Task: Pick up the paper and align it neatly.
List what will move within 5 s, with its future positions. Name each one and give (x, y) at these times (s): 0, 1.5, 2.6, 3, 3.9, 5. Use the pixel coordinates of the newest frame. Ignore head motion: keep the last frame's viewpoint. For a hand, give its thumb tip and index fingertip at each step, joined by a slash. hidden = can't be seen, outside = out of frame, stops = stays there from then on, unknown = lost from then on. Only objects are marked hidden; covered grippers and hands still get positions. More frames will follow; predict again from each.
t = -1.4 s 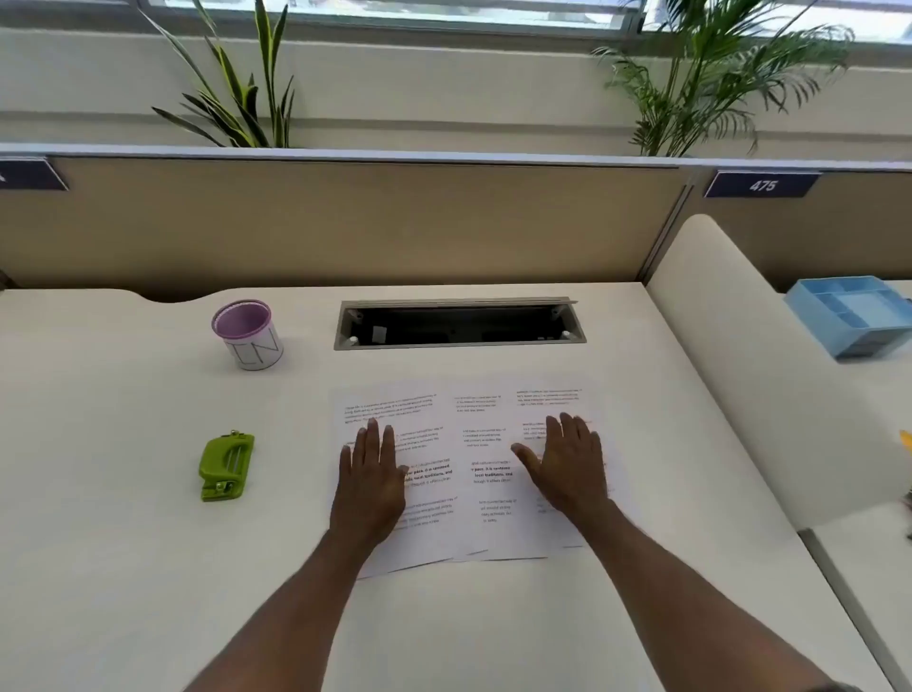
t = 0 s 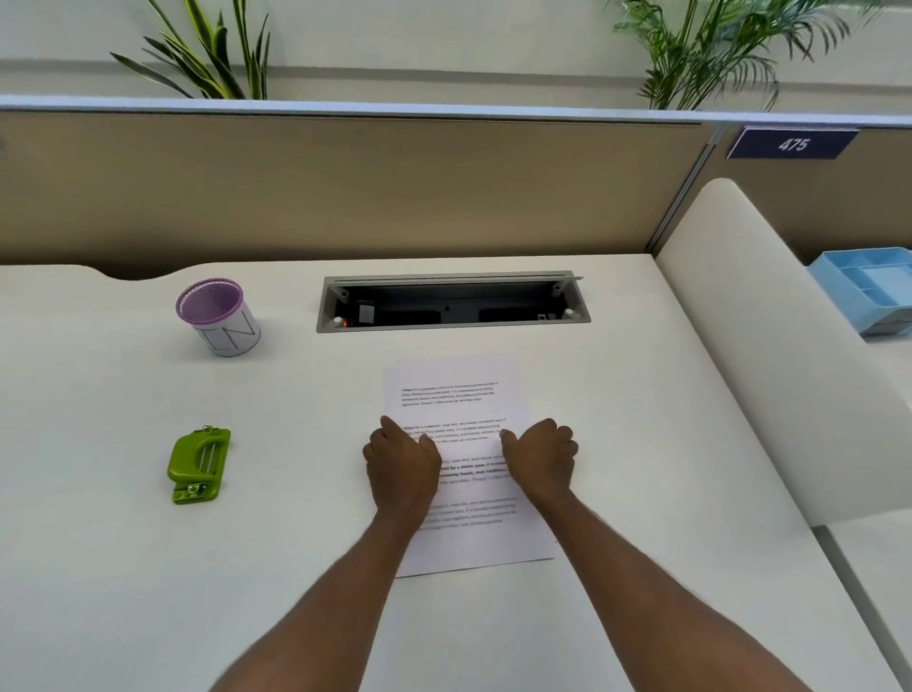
stack of printed white paper: (465, 465) (497, 255) (492, 368) (490, 330) (494, 289) (501, 384)
left hand: (422, 440)/(386, 430) (429, 267)/(421, 266) (438, 376)/(430, 377) (398, 269)/(381, 254) (389, 271)/(389, 283) (422, 408)/(412, 392)
right hand: (508, 431)/(542, 437) (556, 282)/(570, 270) (526, 393)/(525, 389) (562, 316)/(551, 323) (632, 269)/(641, 279) (573, 385)/(575, 376)

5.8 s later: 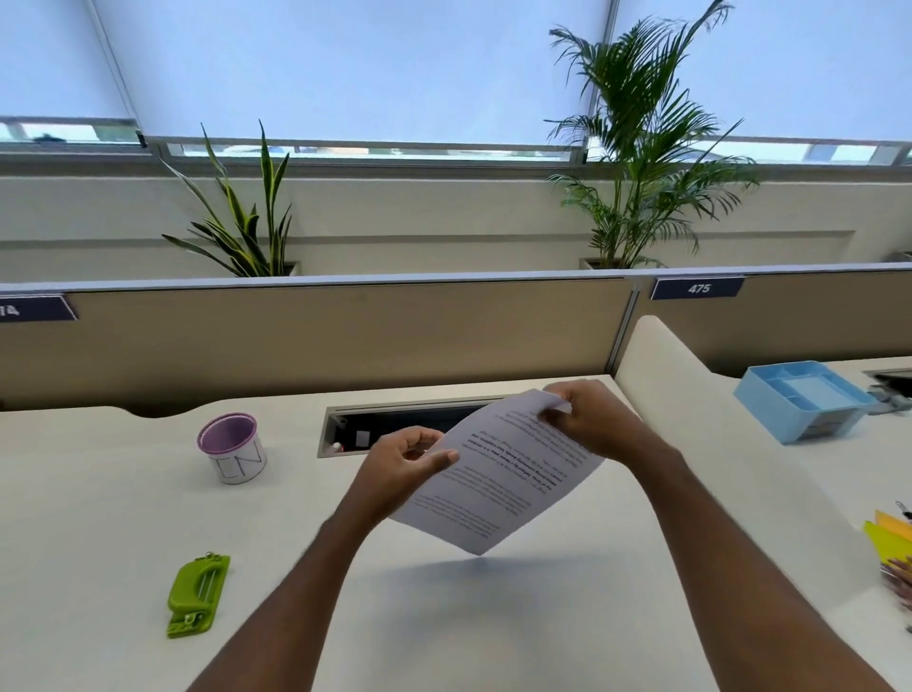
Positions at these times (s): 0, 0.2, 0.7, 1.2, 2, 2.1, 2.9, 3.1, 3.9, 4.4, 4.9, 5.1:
stack of printed white paper: (493, 471) (491, 479) (470, 420) (466, 421) (475, 476) (476, 466) (485, 448) (465, 411) (467, 484) (488, 489) (485, 443) (481, 435)
left hand: (456, 455)/(451, 447) (467, 450)/(462, 468) (422, 409)/(423, 422) (412, 416)/(417, 433) (427, 484)/(429, 487) (427, 475)/(428, 480) (427, 396)/(421, 414) (388, 380)/(384, 392) (400, 518)/(394, 508) (388, 477)/(389, 479) (449, 429)/(445, 444) (441, 417)/(437, 439)
right hand: (542, 410)/(544, 425) (522, 415)/(526, 429) (569, 396)/(569, 397) (529, 422)/(521, 413) (530, 472)/(523, 473) (533, 463)/(525, 463) (528, 416)/(532, 428) (570, 425)/(575, 434) (546, 478)/(541, 469) (564, 434)/(559, 446) (520, 370)/(514, 382) (543, 379)/(545, 390)

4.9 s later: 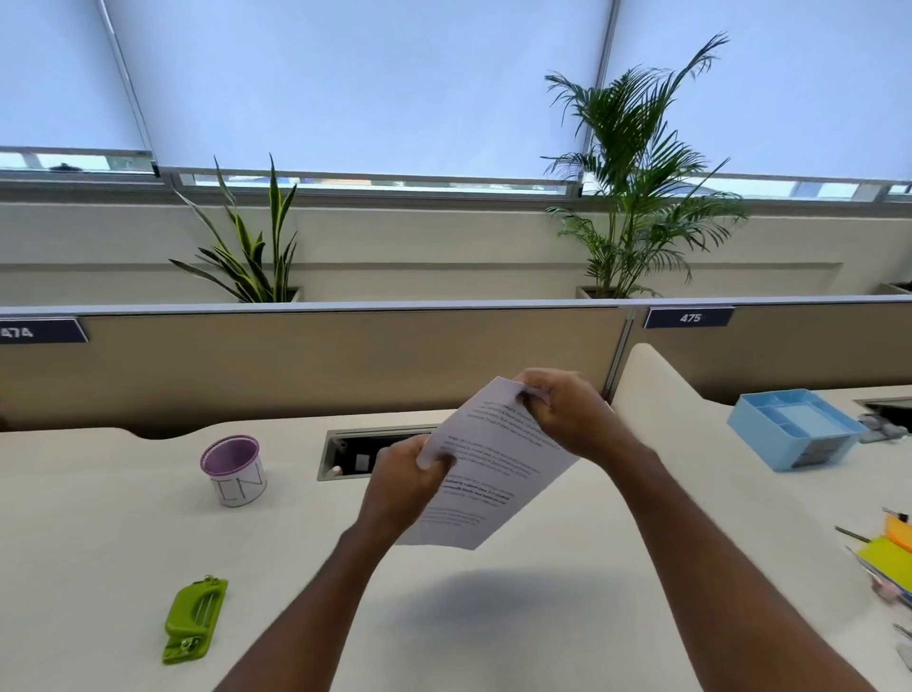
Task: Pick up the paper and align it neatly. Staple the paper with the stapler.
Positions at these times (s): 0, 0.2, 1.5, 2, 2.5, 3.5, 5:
stack of printed white paper: (484, 465) (481, 457) (463, 506) (472, 554) (469, 580) (476, 579) (463, 589)
green hole punch (stapler): (194, 619) (194, 619) (194, 619) (194, 619) (194, 619) (240, 589) (390, 570)
left hand: (450, 451)/(446, 466) (442, 439)/(439, 461) (427, 511)/(426, 513) (423, 546)/(414, 529) (389, 583)/(400, 592) (240, 575)/(224, 595) (402, 557)/(381, 575)
right hand: (518, 395)/(512, 406) (540, 404)/(543, 414) (512, 508)/(511, 514) (524, 543)/(513, 535) (521, 569)/(517, 563) (525, 568)/(524, 564) (511, 572)/(512, 566)

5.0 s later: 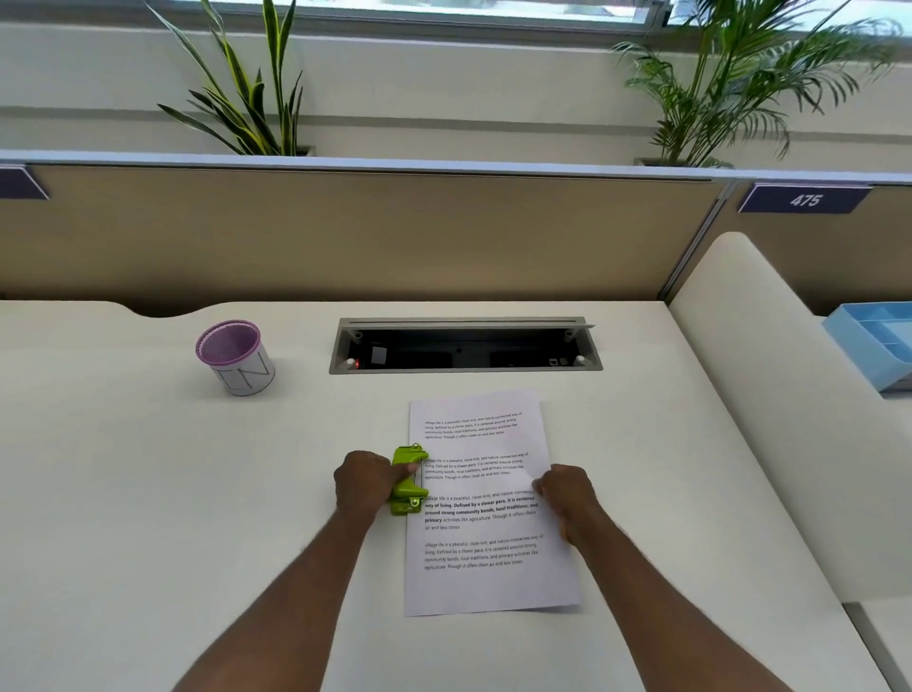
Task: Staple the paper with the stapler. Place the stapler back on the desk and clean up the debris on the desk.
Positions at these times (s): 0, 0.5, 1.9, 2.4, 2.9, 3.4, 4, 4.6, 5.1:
stack of printed white paper: (484, 499) (482, 501) (568, 474) (616, 465) (622, 460) (621, 463) (626, 456) stops
left hand: (419, 467)/(397, 484) (411, 467)/(393, 482) (509, 450)/(507, 466) (574, 444)/(566, 448) (565, 450)/(567, 452) (547, 448)/(557, 446) (417, 454)/(408, 446) (413, 462)/(399, 476) (414, 465)/(398, 476)
right hand: (537, 487)/(539, 483) (538, 488)/(536, 482) (626, 470)/(625, 466) (678, 449)/(668, 431) (678, 444)/(681, 426) (627, 432)/(660, 419) (480, 473)/(498, 453) (457, 486)/(474, 466) (458, 487)/(473, 468)

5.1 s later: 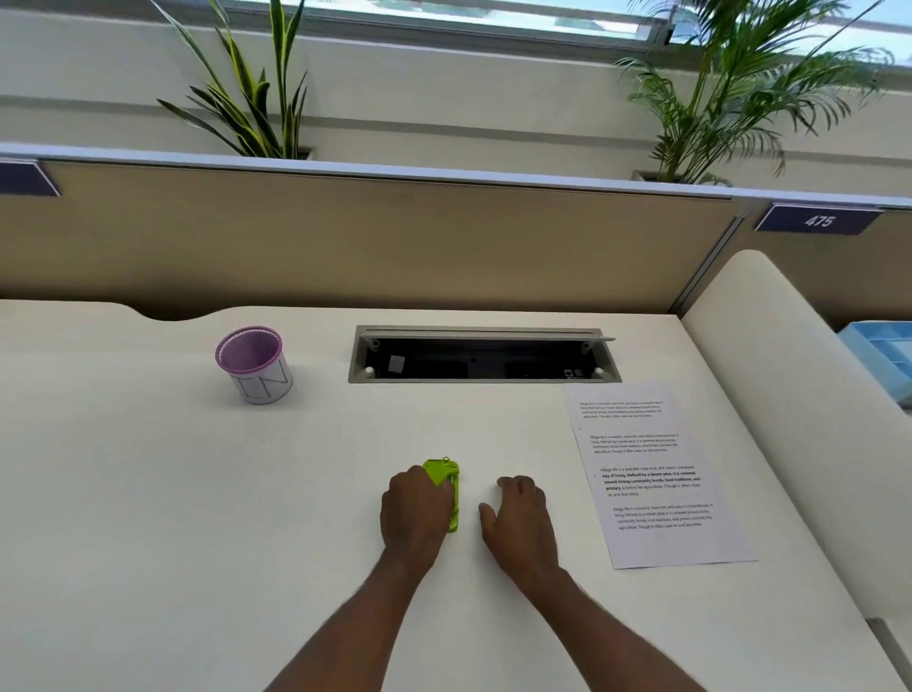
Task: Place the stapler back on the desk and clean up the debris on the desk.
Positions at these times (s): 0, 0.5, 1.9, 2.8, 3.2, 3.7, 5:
green hole punch (stapler): (440, 492) (303, 476) (264, 499) stops
left hand: (445, 479)/(427, 490) (304, 466)/(283, 484) (440, 517)/(438, 517) (436, 507)/(436, 525) (438, 515)/(430, 526) (433, 502)/(434, 522) (225, 345)/(222, 346)
right hand: (487, 501)/(500, 481) (486, 503)/(502, 482) (445, 459)/(441, 471) (451, 456)/(451, 470) (461, 472)/(465, 482) (472, 485)/(474, 497) (267, 328)/(259, 338)

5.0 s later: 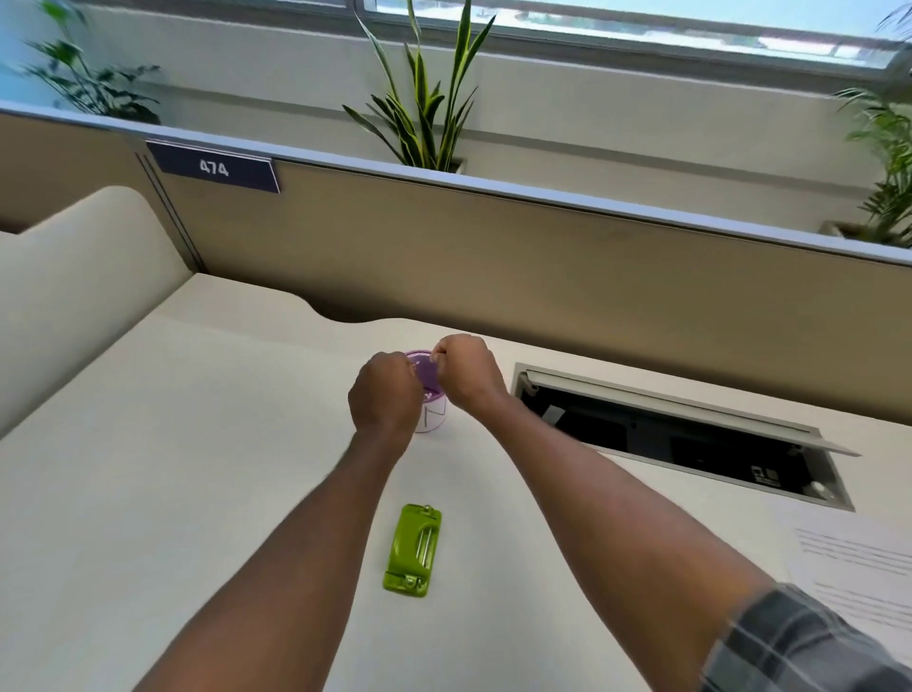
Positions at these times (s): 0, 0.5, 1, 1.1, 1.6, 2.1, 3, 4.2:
left hand: (406, 371)/(400, 369) (405, 375)/(403, 373) (419, 376)/(402, 370) (421, 372)/(401, 368) (470, 425)/(470, 396) (582, 606)/(592, 565) (589, 612)/(595, 569) (511, 537)/(515, 508)
right hand: (448, 360)/(436, 368) (444, 361)/(438, 365) (438, 362)/(436, 365) (437, 360)/(437, 364) (491, 416)/(484, 429) (692, 575)/(687, 568) (711, 579)/(705, 588) (440, 366)/(437, 378)

